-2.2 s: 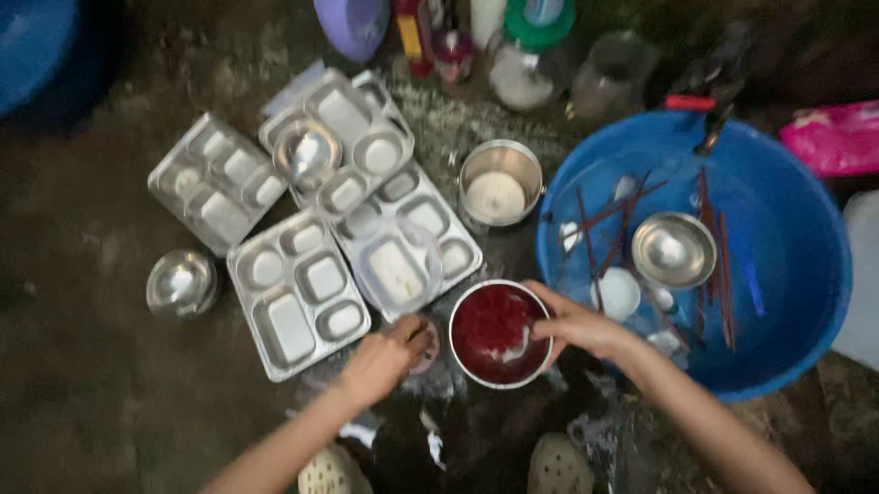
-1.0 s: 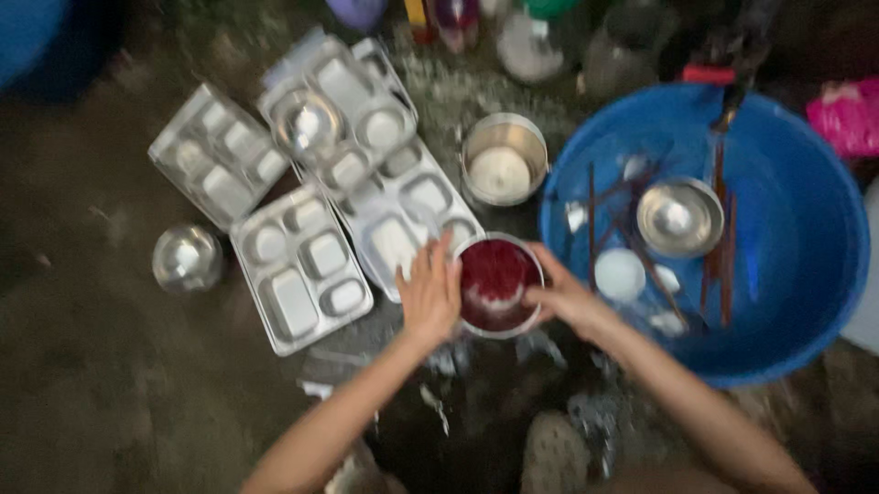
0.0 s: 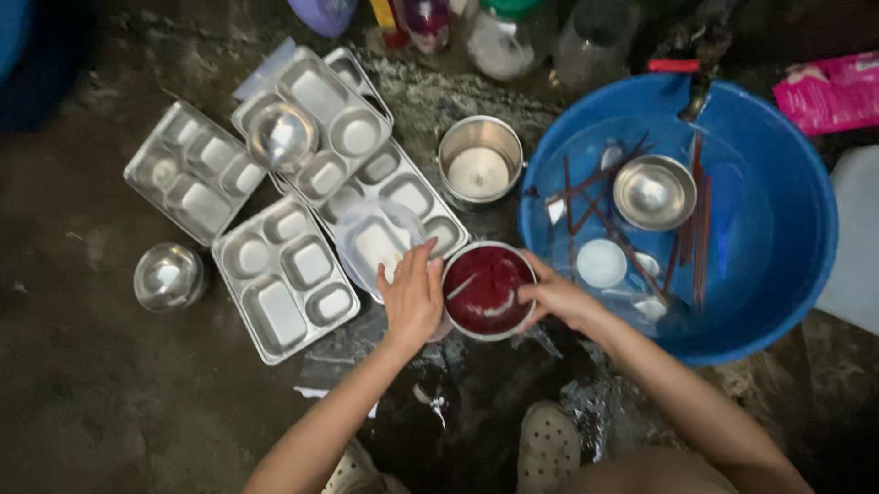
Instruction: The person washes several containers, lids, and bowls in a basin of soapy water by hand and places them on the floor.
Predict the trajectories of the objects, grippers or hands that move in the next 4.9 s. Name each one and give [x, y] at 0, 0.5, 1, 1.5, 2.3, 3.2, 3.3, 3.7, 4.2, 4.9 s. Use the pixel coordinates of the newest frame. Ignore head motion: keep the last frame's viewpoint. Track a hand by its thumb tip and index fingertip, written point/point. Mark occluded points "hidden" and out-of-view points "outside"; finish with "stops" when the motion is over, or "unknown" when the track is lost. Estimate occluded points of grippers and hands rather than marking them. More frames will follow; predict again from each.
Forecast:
small steel soap bowl: [489, 291] [494, 272] [489, 297] [500, 282] [499, 287] [507, 277] stops
red scrubbing cloth: [488, 287] [492, 268] [488, 294] [500, 281] [499, 285] [507, 275] stops
orange soap pump bottle: [437, 327] [446, 323] [407, 339] [405, 375] [279, 394] [205, 379] stops
bunch of brown chopsticks and spoons: [641, 226] [641, 226] [641, 226] [641, 226] [641, 226] [641, 226] [641, 226] [667, 229] [656, 212] [685, 236]
left hand: [436, 263]/[432, 244] [449, 264]/[446, 251] [390, 347]/[384, 336] [410, 398]/[405, 354] [292, 419]/[266, 383] [339, 328]/[327, 317] [420, 298]/[415, 279] [642, 217]/[602, 192] [652, 217]/[630, 238] [606, 278]/[597, 263]
right hand: [522, 297]/[506, 256] [512, 299]/[519, 252] [504, 318]/[505, 294] [512, 303]/[517, 286] [505, 311]/[496, 309] [672, 216]/[695, 198] [723, 228]/[769, 219] [659, 237]/[695, 221] [634, 220]/[645, 206] [695, 295]/[693, 258]

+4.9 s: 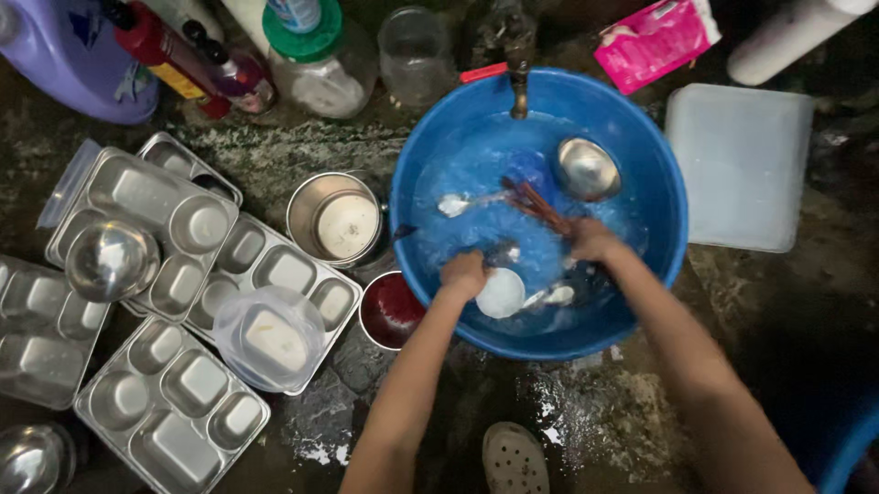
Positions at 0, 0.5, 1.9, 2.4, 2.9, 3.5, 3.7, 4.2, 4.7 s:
bunch of brown chopsticks and spoons: [545, 211] [504, 251] [430, 295] [376, 273] [355, 245] stops
small round white lid: [500, 292] [496, 287] [313, 263] [314, 264] hidden hidden hidden hidden hidden
shiny steel bowl: [588, 169] [588, 169] [588, 169] [588, 169] [588, 169] [506, 295] [518, 292] [508, 234] [214, 226]
metal spoon: [464, 203] [464, 203] [464, 203] [464, 203] [477, 201] [454, 217] [475, 223] [535, 304] [436, 199]
blue plastic rice paddle: [533, 176] [533, 176] [533, 176] [533, 176] [533, 176] [523, 228] [548, 221] [501, 215] [446, 208]
left hand: [489, 276]/[478, 263] [477, 290]/[473, 282] [296, 252]/[291, 241] [306, 238]/[283, 222] [275, 271]/[237, 250] [477, 296]/[471, 264] [486, 302]/[475, 285] [469, 245]/[489, 216] [170, 293]/[124, 254]
right hand: [568, 265]/[558, 229] [540, 297]/[543, 283] [388, 321]/[393, 320] [341, 262]/[328, 277] [498, 216]/[494, 197] [489, 238]/[461, 212] [507, 244]/[492, 224] [555, 320]/[544, 306] [444, 240]/[437, 232]

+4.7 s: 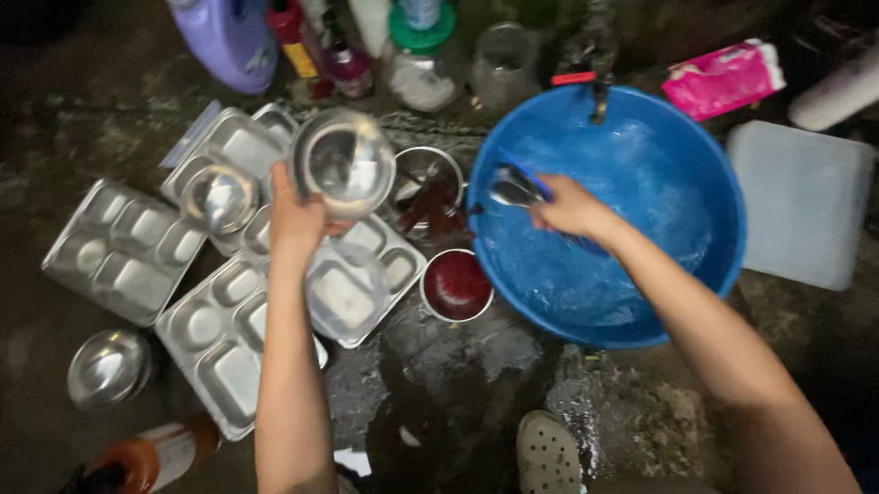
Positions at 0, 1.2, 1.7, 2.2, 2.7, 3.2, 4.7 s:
shiny steel bowl: [342, 163] [344, 302] stops
metal spoon: [512, 189] [453, 203] stops
blue plastic rice paddle: [533, 185] [424, 202] stops
blue plastic dishwashing basin: [607, 215] [607, 215] [612, 255] [664, 320] [809, 362] outside [645, 225]
left hand: [315, 197]/[288, 159] [441, 303]/[432, 306] [507, 249]/[482, 240] [579, 274]/[557, 263] outside [802, 335]/[827, 302] [623, 308]/[623, 281]
right hand: [532, 207]/[525, 201] [553, 314]/[549, 280] [622, 401]/[602, 371] [677, 490]/[659, 450] outside outside [805, 279]/[798, 278]

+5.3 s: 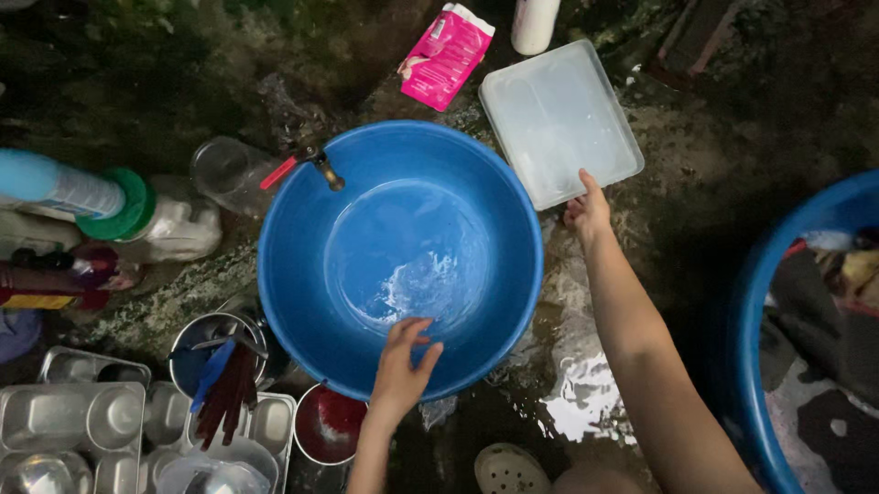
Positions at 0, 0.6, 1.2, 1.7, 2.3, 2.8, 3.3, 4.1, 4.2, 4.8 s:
small steel soap bowl: [331, 424] [331, 424] [331, 424] [331, 424] [329, 448] [342, 489] [337, 485] stops
red scrubbing cloth: [332, 419] [332, 419] [332, 419] [332, 419] [333, 443] outside outside outside outside [354, 337]
blue plastic dishwashing basin: [400, 261] [400, 261] [404, 259] [411, 308] [408, 320] stops
translucent rectangular plastic lid: [560, 123] [647, 106] [629, 130] [419, 289] [368, 342] [358, 361] [358, 361] [358, 361] [358, 361] [417, 320]
stack of translucent plastic lids: [560, 126] [649, 105] [636, 118] [441, 271] [406, 313] [420, 313] stops
left hand: [440, 346]/[430, 320] [405, 368]/[395, 340] [415, 416]/[411, 381] [419, 469]/[421, 455] [318, 484]/[303, 472] outside outside outside outside [369, 372]/[369, 369]
right hand: [583, 170]/[576, 182] [685, 148]/[715, 137] [685, 198]/[713, 190] [477, 273]/[488, 262] [382, 362]/[379, 348] outside outside outside outside [361, 354]/[335, 336]

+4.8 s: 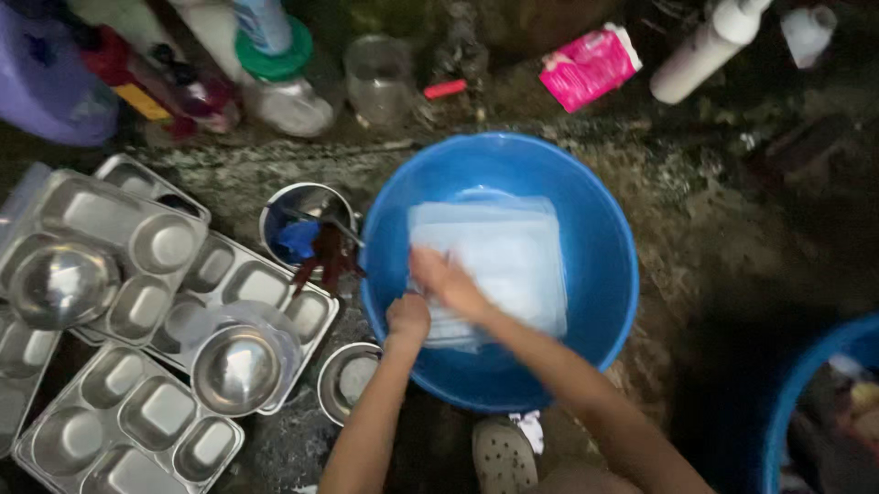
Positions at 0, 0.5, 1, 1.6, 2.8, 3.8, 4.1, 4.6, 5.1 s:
red scrubbing cloth: [423, 266] [432, 278] [471, 296] [437, 237] [479, 264] [398, 241] [509, 217] [509, 217] [424, 195]
translucent rectangular plastic lid: [488, 274] [489, 277] [497, 284] [491, 280] [444, 239] [465, 263] [459, 261] [467, 261] [489, 274]
left hand: [420, 304]/[419, 302] [419, 290]/[413, 282] [434, 294]/[416, 278] [423, 279]/[426, 265] [373, 257]/[382, 233] [400, 275]/[396, 253] [387, 265]/[385, 241] [395, 267]/[395, 246] [401, 276]/[403, 257]
right hand: [436, 282]/[420, 256] [441, 296]/[426, 280] [475, 305]/[466, 293] [440, 252]/[428, 234] [490, 276]/[496, 269] [406, 241]/[401, 253] [507, 228]/[498, 206] [508, 214]/[500, 215] [418, 212]/[409, 194]

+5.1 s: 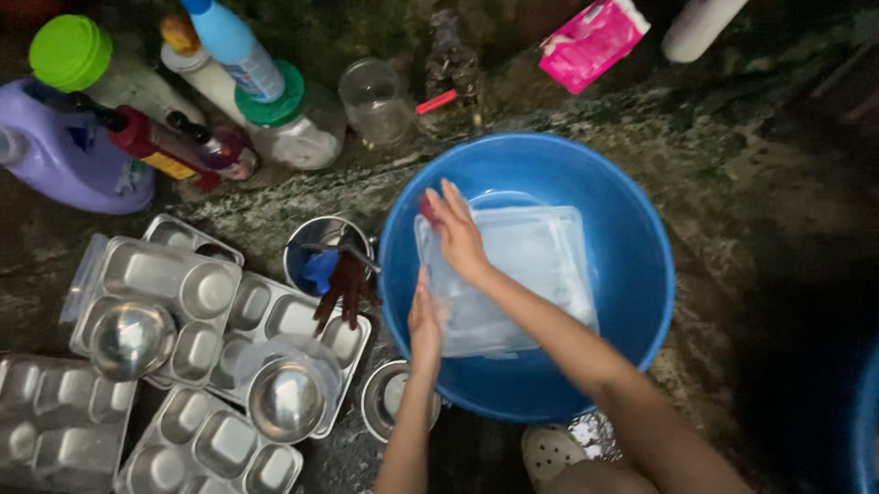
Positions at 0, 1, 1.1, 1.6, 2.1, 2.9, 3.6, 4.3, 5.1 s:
red scrubbing cloth: [430, 209] [461, 201] [504, 204] [446, 247] [459, 317] [604, 256] [445, 298] [394, 248] [526, 251]
translucent rectangular plastic lid: [499, 281] [456, 264] [454, 263] [480, 279] [487, 271] [468, 249] [459, 274] stops
left hand: [413, 291]/[415, 272] [396, 286]/[395, 267] [394, 286]/[392, 266] [413, 288]/[412, 270] [419, 282]/[449, 272] [402, 279]/[406, 277] [390, 290]/[397, 271] [401, 297]/[398, 285] [399, 295]/[414, 290]
right hand: [424, 227]/[413, 210] [463, 203]/[459, 214] [500, 206]/[498, 208] [460, 269]/[449, 256] [453, 359]/[453, 300] [603, 238]/[590, 249] [452, 318]/[449, 284] [407, 272]/[397, 251] [516, 254]/[509, 247]

